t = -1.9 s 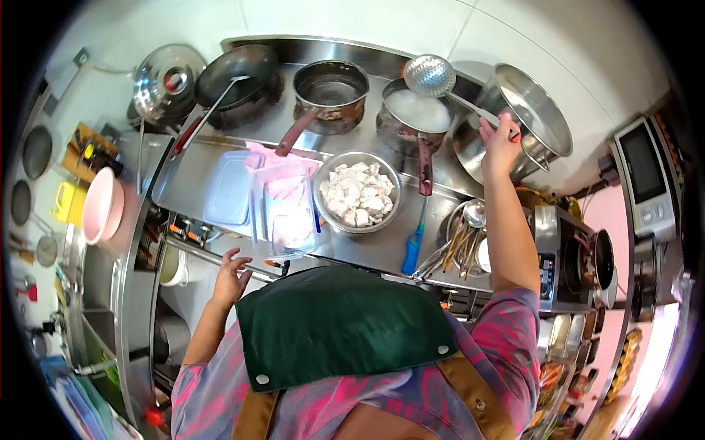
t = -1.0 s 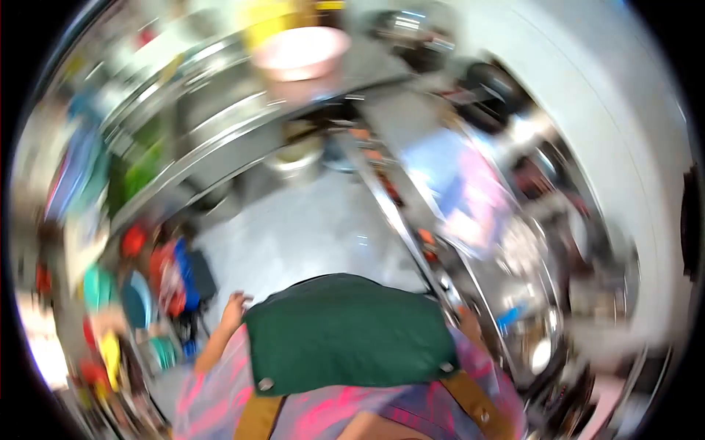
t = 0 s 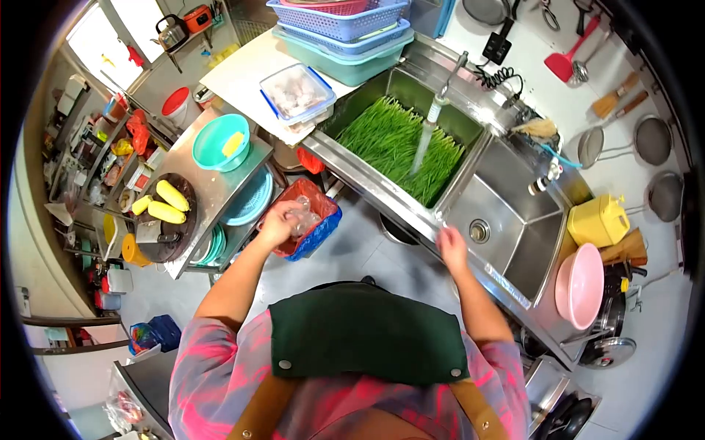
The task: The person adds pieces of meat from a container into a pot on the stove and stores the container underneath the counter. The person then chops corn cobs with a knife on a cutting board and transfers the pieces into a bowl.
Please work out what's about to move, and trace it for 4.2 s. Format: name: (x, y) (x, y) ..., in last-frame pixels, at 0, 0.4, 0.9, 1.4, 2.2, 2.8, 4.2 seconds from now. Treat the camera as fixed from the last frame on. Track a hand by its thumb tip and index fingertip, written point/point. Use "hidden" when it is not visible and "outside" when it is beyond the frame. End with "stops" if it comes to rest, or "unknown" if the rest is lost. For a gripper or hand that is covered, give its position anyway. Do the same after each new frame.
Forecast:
clear meat container with blue clips: (297, 97) (297, 97) (297, 99) (317, 115) outside outside outside
clear lid with blue seal: (296, 91) (296, 91) (297, 93) (321, 110) outside outside outside
steel swivel faucet: (451, 79) (463, 88) (525, 139) (525, 139) hidden hidden hidden
left hand: (301, 217)/(301, 208) (272, 114)/(267, 115) (281, 102)/(272, 103) (293, 118)/(299, 111) outside outside outside
right hand: (441, 235)/(439, 233) (391, 90)/(396, 81) (354, 89)/(356, 91) (336, 137)/(348, 123) outside outside outside

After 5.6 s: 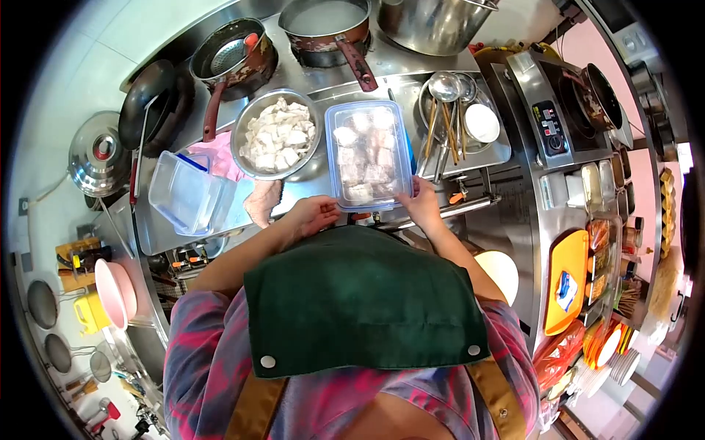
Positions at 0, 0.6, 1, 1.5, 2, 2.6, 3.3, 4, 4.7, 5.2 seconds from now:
clear lid with blue seal: (368, 154) (281, 157) (221, 178) (197, 182) (205, 191) (206, 200) (202, 222) (202, 213) (194, 220) (196, 222)
piece of pork belly: hidden (360, 123) (343, 134) (345, 134) (350, 137) (331, 71) (331, 23) stops
piece of pork belly: hidden hidden hidden hidden hidden (249, 116) (249, 116) (323, 135) (309, 20) hidden
left hand: (335, 199)/(339, 201) (251, 197)/(252, 182) (206, 224)/(199, 209) (191, 233)/(182, 220) (199, 245)/(189, 229) (199, 252)/(188, 241) (201, 271)/(190, 262) (199, 264)/(189, 258) (196, 269)/(184, 264) (198, 270)/(188, 265)
right hand: (399, 194)/(415, 178) (402, 176)/(401, 158) (359, 127)/(351, 124) (355, 145)/(350, 135) (359, 146)/(356, 135) (320, 69)/(319, 60) (322, 7)/(318, 0) (352, 145)/(345, 141) (333, 17)/(336, 9) (359, 132)/(359, 133)

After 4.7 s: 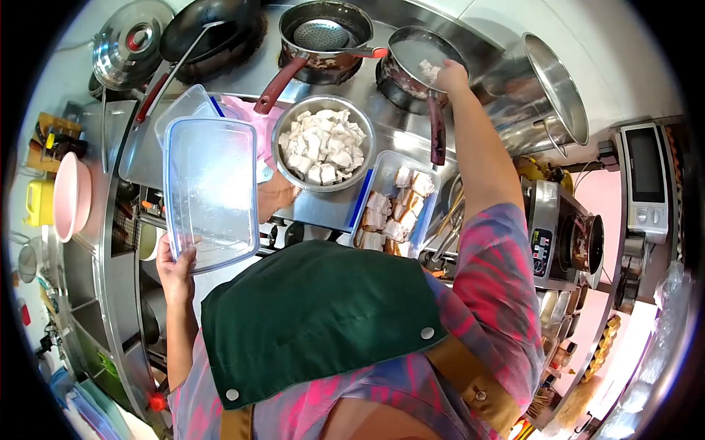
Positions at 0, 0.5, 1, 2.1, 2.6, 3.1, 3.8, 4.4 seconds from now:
clear meat container with blue clips: (395, 206) (395, 206) (402, 218) (410, 209) stops
clear lid with blue seal: (211, 192) (212, 195) (212, 201) (222, 202) (225, 195) (227, 180) (224, 172) (198, 203)
piece of pork belly: (422, 184) hidden hidden (444, 215) (442, 209) (455, 72) hidden hidden
piece of pork belly: hidden hidden hidden hidden (445, 227) (445, 227) (443, 229) (431, 234)
left hand: (191, 248)/(180, 236) (193, 249)/(182, 237) (194, 255)/(183, 242) (203, 254)/(193, 244) (206, 248)/(196, 237) (206, 232)/(195, 224) (201, 222)/(191, 210) (190, 251)/(179, 246)
right hand: (438, 70)/(443, 64) (395, 183)/(394, 183) (398, 195)/(397, 194) (452, 219)/(438, 204) (446, 214)/(436, 206) (454, 80)/(460, 70) (447, 239)/(446, 227) (431, 245)/(434, 242)

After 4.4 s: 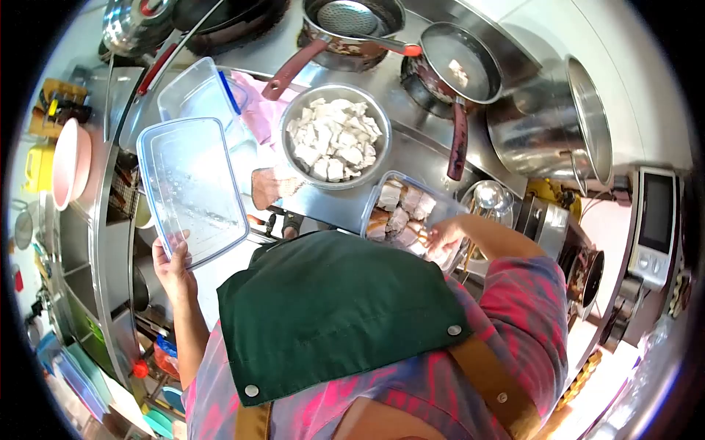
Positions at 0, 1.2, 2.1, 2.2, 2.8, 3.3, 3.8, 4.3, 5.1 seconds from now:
clear lid with blue seal: (193, 191) (180, 185) (198, 150) (198, 148) (208, 151) (199, 147) (189, 145) (166, 167) (194, 134)
piece of pork belly: (434, 244) (496, 95) hidden hidden hidden hidden hidden hidden hidden
clump of pork belly pieces: hidden (399, 243) (399, 246) (397, 243) (391, 238) (418, 244) (500, 85) (464, 62) hidden
left hand: (182, 243)/(171, 236) (168, 237)/(157, 230) (168, 213)/(162, 200) (170, 211)/(163, 198) (182, 207)/(170, 193) (173, 206)/(162, 197) (166, 206)/(155, 197) (153, 223)/(143, 218) (162, 193)/(157, 180)
right hand: (432, 255)/(435, 252) (498, 82)/(492, 85) (401, 245)/(406, 236) (393, 248)/(403, 237) (386, 245)/(395, 242) (418, 247)/(420, 243) (495, 78)/(495, 76) (465, 47)/(474, 45) (399, 226)/(401, 225)

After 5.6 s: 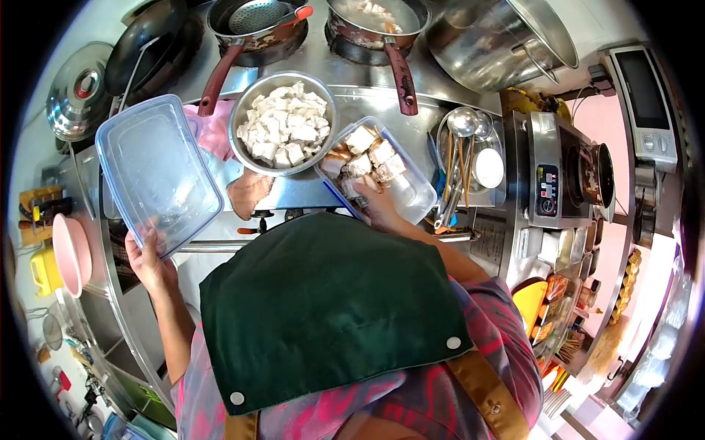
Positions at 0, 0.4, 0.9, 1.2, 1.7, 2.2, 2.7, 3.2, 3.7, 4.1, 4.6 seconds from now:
clear meat container with blue clips: (374, 174) (374, 174) (374, 174) (374, 174) (374, 174) (374, 174) (377, 177) (381, 189) (377, 193) (373, 193) (367, 186)
clear lid with blue seal: (159, 176) (151, 171) (139, 181) (135, 198) (193, 145) (377, 199) (382, 175) (385, 188) (381, 192) (376, 193) (370, 191)
piece of pork belly: (358, 188) (392, 186) outside (389, 1) hidden hidden hidden hidden hidden hidden hidden
left hand: (149, 230)/(141, 226) (143, 227)/(135, 223) (138, 235)/(128, 234) (137, 245)/(128, 245) (159, 212)/(152, 195) (331, 188)/(342, 156) (360, 123)/(366, 101) (368, 145)/(371, 128) (357, 215)/(324, 190) (348, 194)/(335, 177) (345, 178)/(338, 164)
right hand: (354, 186)/(361, 173) (403, 182)/(391, 171) outside outside (450, 115)/(452, 108) (419, 219)/(438, 183) (418, 206)/(439, 193) (413, 226)/(427, 218) (399, 242)/(404, 231) (406, 222)/(423, 206) (386, 220)/(394, 223)

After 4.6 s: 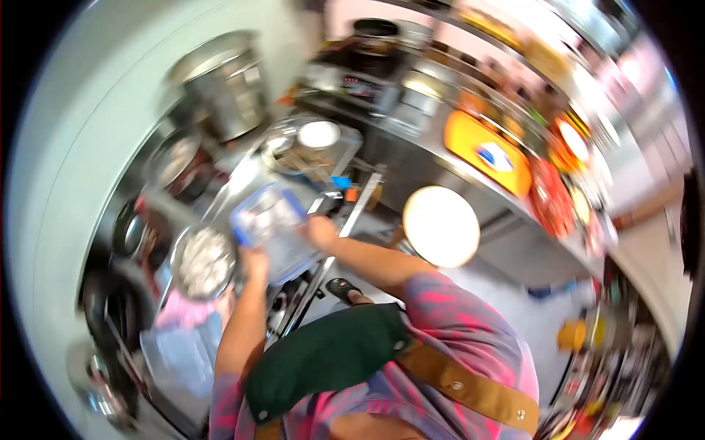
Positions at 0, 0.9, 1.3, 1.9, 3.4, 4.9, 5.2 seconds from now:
clear meat container with blue clips: (275, 234) (488, 269) (533, 307) (522, 306) hidden hidden hidden
clear lid with blue seal: (274, 232) (491, 266) (537, 304) (524, 303) hidden hidden hidden
steel cabinet door: hidden (496, 201) (501, 208) (485, 215) (413, 216) (419, 212) (420, 213)
left hand: (258, 245)/(247, 244) (452, 253)/(450, 250) (520, 226)/(513, 215) (500, 257)/(493, 259) (466, 304)/(461, 303) (456, 300)/(454, 302) (456, 301)/(454, 304)
right hand: (298, 231)/(309, 228) (505, 301)/(498, 294) (544, 325)/(537, 324) (539, 317)/(530, 321) (407, 197)/(404, 199) (404, 204)/(400, 193) (404, 203)/(400, 192)

